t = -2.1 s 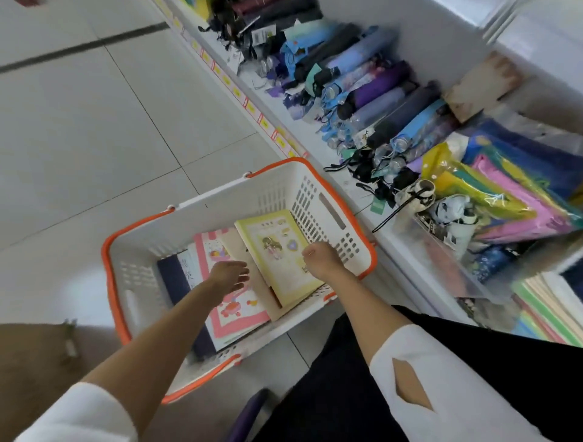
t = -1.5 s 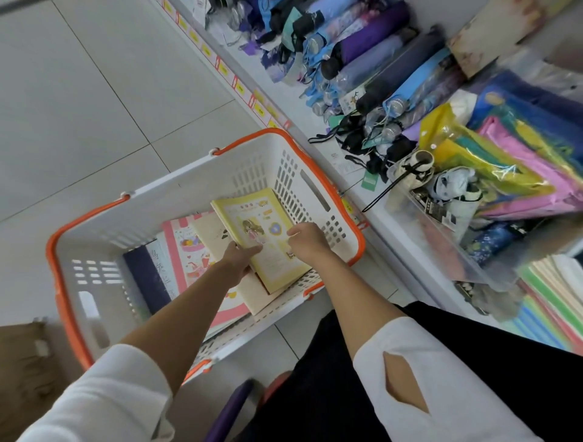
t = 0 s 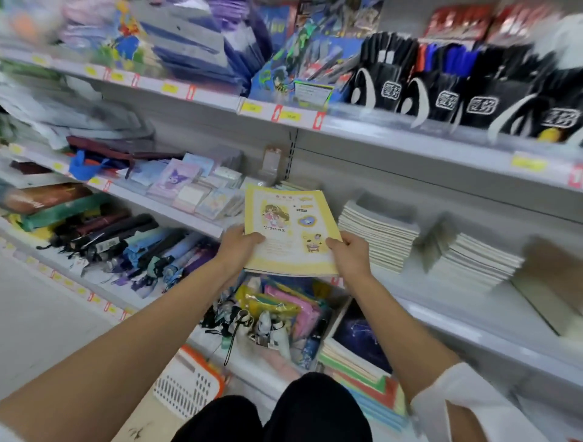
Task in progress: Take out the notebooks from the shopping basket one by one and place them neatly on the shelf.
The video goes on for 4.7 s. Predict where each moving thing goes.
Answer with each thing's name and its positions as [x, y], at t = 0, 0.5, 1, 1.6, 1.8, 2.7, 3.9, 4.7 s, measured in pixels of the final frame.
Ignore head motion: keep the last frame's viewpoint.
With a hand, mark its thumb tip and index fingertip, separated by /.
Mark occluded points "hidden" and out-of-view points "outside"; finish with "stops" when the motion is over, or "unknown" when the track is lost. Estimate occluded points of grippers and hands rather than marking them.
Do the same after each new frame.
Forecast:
yellow cartoon notebook: [290, 230] [384, 211] [385, 207] stops
beige and pink notebook bundle: [146, 424] [146, 424] [146, 424] [146, 424] [146, 424] [146, 424] outside [100, 423]
left hand: [261, 239]/[264, 230] [361, 200]/[357, 197] [358, 189]/[353, 209] [341, 192]/[341, 207] [287, 203]/[291, 216] outside outside [90, 441]/[80, 438]
right hand: [328, 244]/[324, 240] [418, 220]/[416, 222] [411, 215]/[412, 218] [414, 209]/[418, 207] [367, 218]/[365, 219] [162, 402]/[158, 404] [173, 404]/[169, 404] [184, 381]/[179, 379]

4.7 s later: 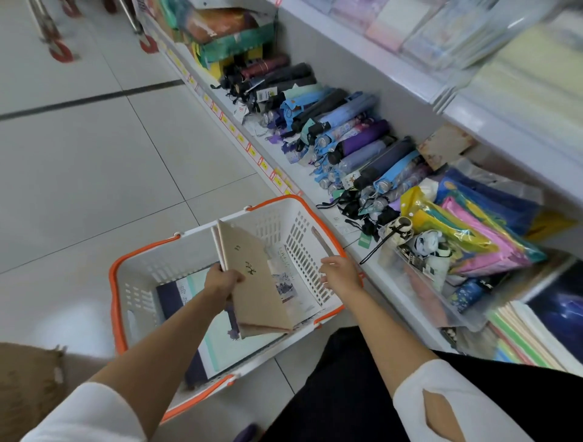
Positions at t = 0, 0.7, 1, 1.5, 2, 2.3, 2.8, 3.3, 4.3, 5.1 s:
beige and pink notebook bundle: [251, 281] [419, 170] outside outside outside outside outside outside stops
mint notebook with a figure in a dark coat: [214, 324] [214, 324] [214, 324] [214, 324] [214, 324] [214, 324] [214, 324] [214, 324] [214, 324] [233, 308]
left hand: [240, 280]/[233, 273] [428, 134]/[396, 138] outside outside outside outside outside outside [200, 298]/[191, 308] [225, 316]/[199, 328]
right hand: [325, 270]/[320, 264] [493, 205]/[483, 204] outside unknown

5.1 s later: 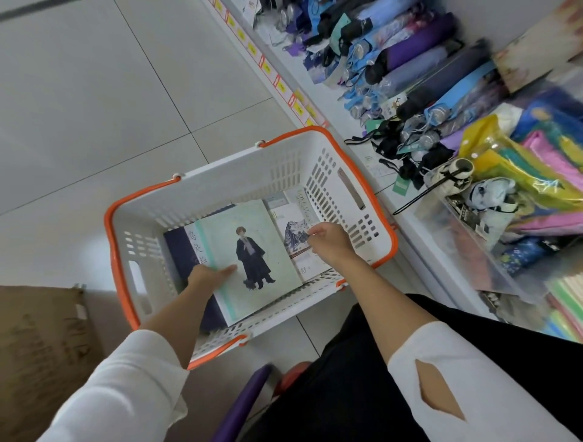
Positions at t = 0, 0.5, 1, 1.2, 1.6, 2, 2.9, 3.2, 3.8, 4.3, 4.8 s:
mint notebook with a figure in a dark coat: [246, 260] [249, 244] [382, 165] outside hidden hidden hidden hidden hidden hidden hidden
left hand: [238, 266]/[211, 276] [235, 241]/[236, 235] [363, 152]/[367, 129] outside unknown
right hand: [312, 240]/[306, 235] [305, 235]/[304, 235] [466, 173]/[433, 191] outside unknown

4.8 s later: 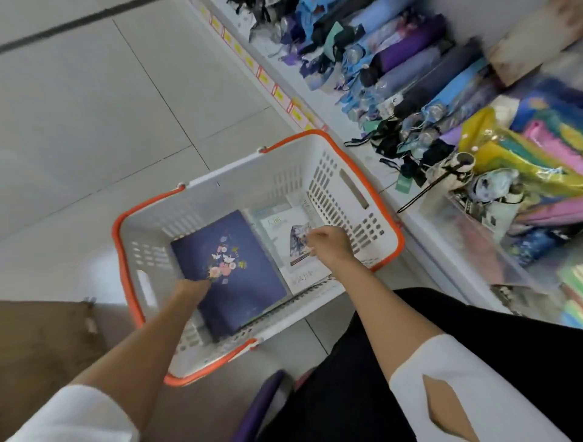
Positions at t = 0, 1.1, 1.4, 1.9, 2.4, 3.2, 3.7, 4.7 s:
navy floral notebook: [230, 272] [230, 272] [300, 238] [305, 227] [360, 156] hidden hidden hidden
left hand: [209, 283]/[199, 287] [253, 265]/[255, 267] [286, 250]/[277, 251] [290, 228]/[287, 224] [315, 125]/[300, 120] unknown
right hand: [310, 238]/[304, 246] [349, 223]/[342, 223] [353, 221]/[349, 220] [355, 214]/[349, 215] [435, 172]/[436, 177] unknown

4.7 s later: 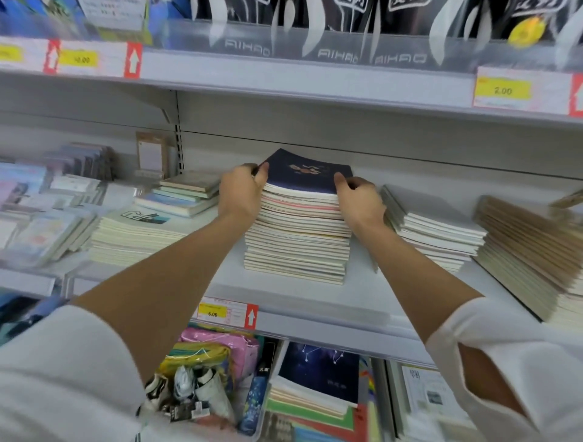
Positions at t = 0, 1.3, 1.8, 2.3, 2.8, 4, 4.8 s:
navy floral notebook: [307, 171] [322, 172] stops
left hand: [263, 161]/[261, 179] outside outside outside outside outside outside
right hand: [340, 172]/[336, 187] [39, 431]/outside outside outside outside outside outside

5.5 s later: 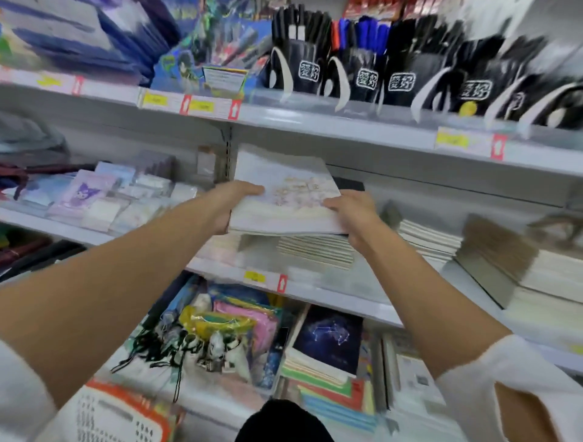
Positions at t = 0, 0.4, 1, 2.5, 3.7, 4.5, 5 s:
white notebook with pastel house picture: [287, 193] [334, 191] [330, 189] [326, 192] hidden hidden hidden
white notebook with mountain picture: outside outside outside outside outside outside [68, 401]
left hand: [263, 192]/[265, 198] [299, 189]/[299, 183] [298, 171]/[297, 183] [95, 312]/[108, 330] outside outside [33, 387]/[39, 380]
right hand: [322, 207]/[322, 200] [359, 194]/[366, 199] [360, 190]/[358, 201] [164, 305]/[162, 309] outside outside [156, 356]/[158, 372]

